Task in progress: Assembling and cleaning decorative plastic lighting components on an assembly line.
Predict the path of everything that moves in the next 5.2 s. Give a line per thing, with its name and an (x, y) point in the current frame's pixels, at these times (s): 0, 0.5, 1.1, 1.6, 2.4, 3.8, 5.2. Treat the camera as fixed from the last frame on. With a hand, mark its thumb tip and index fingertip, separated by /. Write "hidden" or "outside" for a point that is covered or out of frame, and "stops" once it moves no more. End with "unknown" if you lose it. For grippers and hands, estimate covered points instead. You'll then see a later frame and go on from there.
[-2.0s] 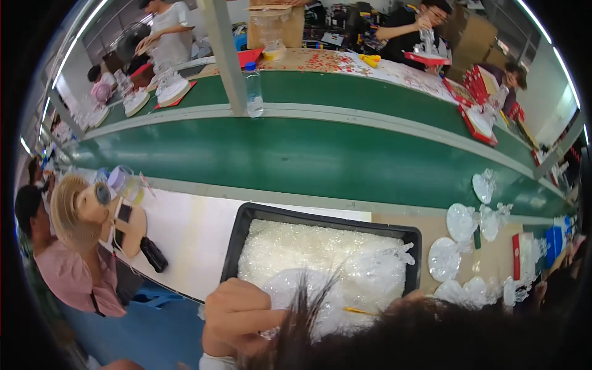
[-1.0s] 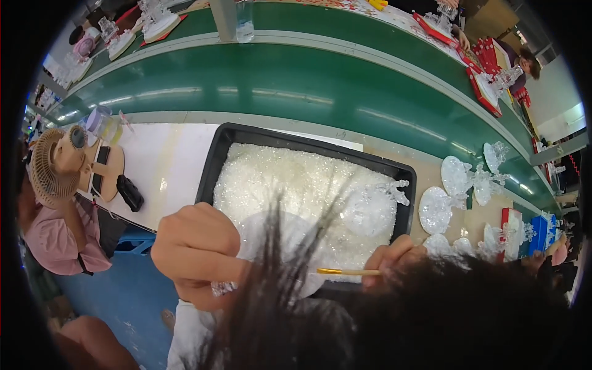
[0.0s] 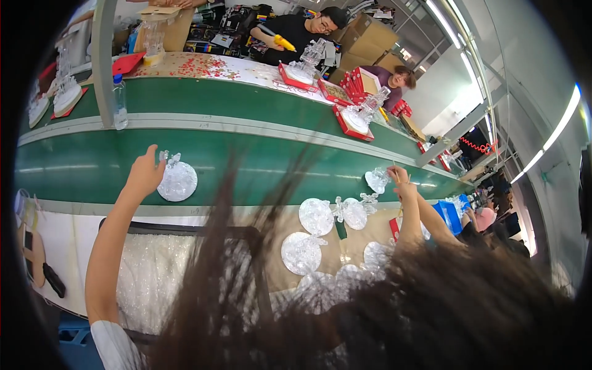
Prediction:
small yellow-tipped paintbrush: hidden hidden (389, 195) (251, 369) hidden outside hidden
clear plastic ornament with round base: (176, 179) (193, 193) (193, 193) (193, 193) (193, 193) (193, 193) hidden
clear plastic ornament with round base: (377, 179) (373, 176) (363, 194) (188, 288) hidden (158, 316) (158, 316)
left hand: (160, 162)/(157, 149) (145, 253)/(145, 225) (157, 310)/(166, 292) (142, 338)/(121, 295) unknown
right hand: (386, 170)/(387, 167) (383, 171)/(388, 172) (376, 189)/(378, 193) (202, 336)/(226, 350) (174, 303)/(175, 300) (446, 361)/(442, 354) unknown

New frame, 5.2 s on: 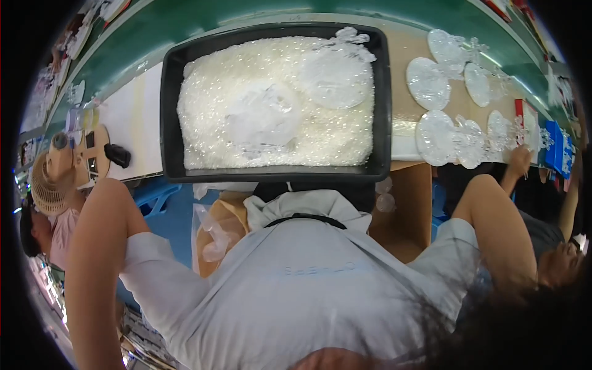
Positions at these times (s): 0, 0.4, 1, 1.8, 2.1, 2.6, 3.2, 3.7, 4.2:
small yellow-tipped paintbrush: hidden hidden hidden (315, 136) (313, 141) (332, 68) (299, 61) (277, 91) (295, 117)
clear plastic ornament with round base: (264, 116) (264, 116) (264, 116) (264, 116) (260, 112) (260, 114) (226, 100) (226, 100) (234, 102)

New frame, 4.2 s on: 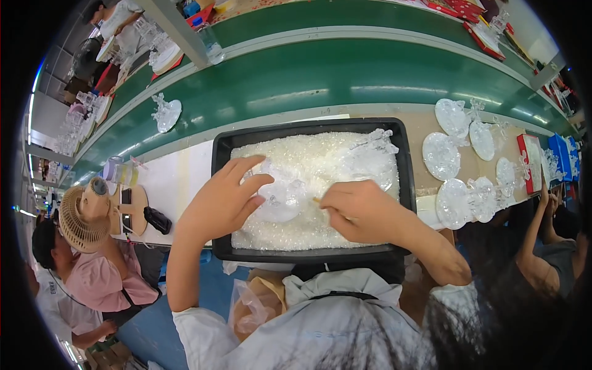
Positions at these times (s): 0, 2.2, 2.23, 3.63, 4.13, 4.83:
small yellow-tipped paintbrush: (329, 206) (343, 224) (350, 221) (326, 190) (357, 202) (346, 171)
clear plastic ornament with round base: (279, 194) (270, 179) (273, 179) (298, 185) (302, 190) (291, 178)
left hand: (258, 200)/(267, 179) (252, 163)/(262, 139) (254, 162)/(267, 139) (295, 155)/(276, 158) (289, 173)/(276, 174) (267, 211)/(256, 194)
right hand: (333, 215)/(326, 212) (334, 232)/(324, 230) (339, 229)/(329, 227) (335, 202)/(335, 204) (353, 200)/(342, 197) (341, 178)/(316, 147)

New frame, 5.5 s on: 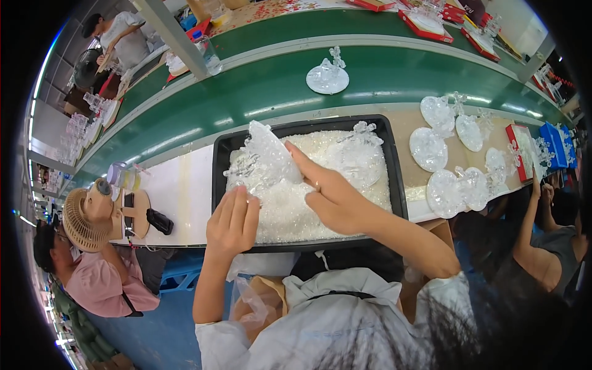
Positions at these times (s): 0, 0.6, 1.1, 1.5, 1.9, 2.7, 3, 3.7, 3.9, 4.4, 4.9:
small yellow-tipped paintbrush: hidden hidden hidden (341, 194) (371, 116) (400, 20) (281, 183) (329, 189) (318, 163) (325, 213) (336, 221)
clear plastic ornament with round base: (265, 160) (248, 155) (247, 176) (240, 189) (168, 203) (182, 208) stops
clear plastic ornament with round base: (327, 77) (327, 77) (327, 77) (327, 77) (327, 77) (350, 42) (282, 181) (276, 191) (279, 190) (280, 193) (272, 186)
left hand: (246, 204)/(248, 199) (232, 203)/(229, 195) (226, 213)/(216, 201) (205, 223)/(193, 209) (156, 218)/(154, 205) (224, 202)/(220, 180) (226, 204)/(222, 178) (268, 162)/(262, 154) (267, 166)/(264, 161) (263, 173)/(258, 169) (259, 163)/(253, 163)
right hand: (322, 177)/(297, 136) (301, 204)/(275, 147) (298, 210)/(258, 158) (328, 196)/(291, 151) (418, 44)/(406, 29) (385, 22)/(390, 17) (280, 163)/(278, 155) (328, 192)/(326, 186) (317, 178)/(316, 171) (329, 216)/(323, 211) (317, 228)/(314, 227)

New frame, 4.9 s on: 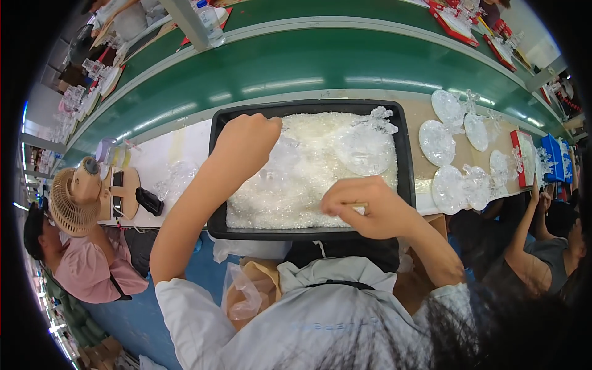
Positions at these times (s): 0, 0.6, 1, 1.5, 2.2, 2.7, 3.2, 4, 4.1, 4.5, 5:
small yellow-tipped paintbrush: (352, 204) (273, 197) (273, 216) (328, 152) (320, 153) (325, 148) (345, 163) hidden hidden hidden hidden
clear plastic ornament with round base: (278, 162) (280, 163) (281, 167) (290, 169) (287, 173) (279, 172) (254, 163) (273, 142) (262, 142) (255, 139) (260, 151)
left hand: (268, 135)/(262, 135) (261, 142)/(264, 141) (273, 145)/(270, 143) (283, 132)/(271, 141) (289, 138)/(272, 147) (274, 161)/(273, 157) (230, 171)/(226, 144) (254, 192)/(252, 181) (244, 194)/(239, 185) (221, 182)/(220, 165) (214, 185)/(217, 169)
right hand: (331, 210)/(327, 209) (279, 220)/(269, 215) (284, 228)/(278, 221) (332, 165)/(326, 158) (319, 149)/(312, 140) (323, 148)/(315, 139) (346, 161)/(323, 141) (326, 175)/(293, 119) (327, 171)/(300, 103) (313, 170)/(289, 92) (314, 164)/(282, 95)

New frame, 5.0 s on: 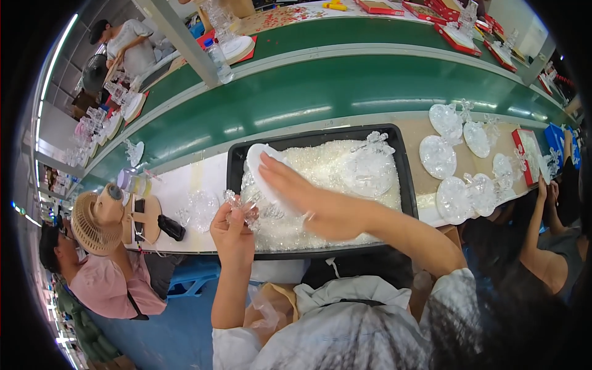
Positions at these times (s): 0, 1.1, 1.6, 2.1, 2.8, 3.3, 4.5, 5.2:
small yellow-tipped paintbrush: hidden (354, 203) (384, 204) (364, 220) (347, 220) (340, 229) (333, 219) (329, 217)
clear plastic ornament with round base: (271, 180) (302, 171) (303, 164) (295, 178) (296, 173) (300, 168) (304, 171) (311, 172)
left hand: (231, 212)/(233, 198) (256, 217)/(228, 164) (261, 151)/(243, 121) (264, 164)/(259, 146) (270, 165)/(259, 145) (275, 172)/(265, 151) (273, 214)/(265, 190) (276, 218)/(274, 197)
right hand: (317, 190)/(284, 132) (354, 197)/(334, 137) (395, 191)/(374, 161) (440, 211)/(389, 191) (347, 233)/(349, 217) (347, 246)/(351, 231) (340, 240)/(346, 226) (345, 236)/(345, 222)

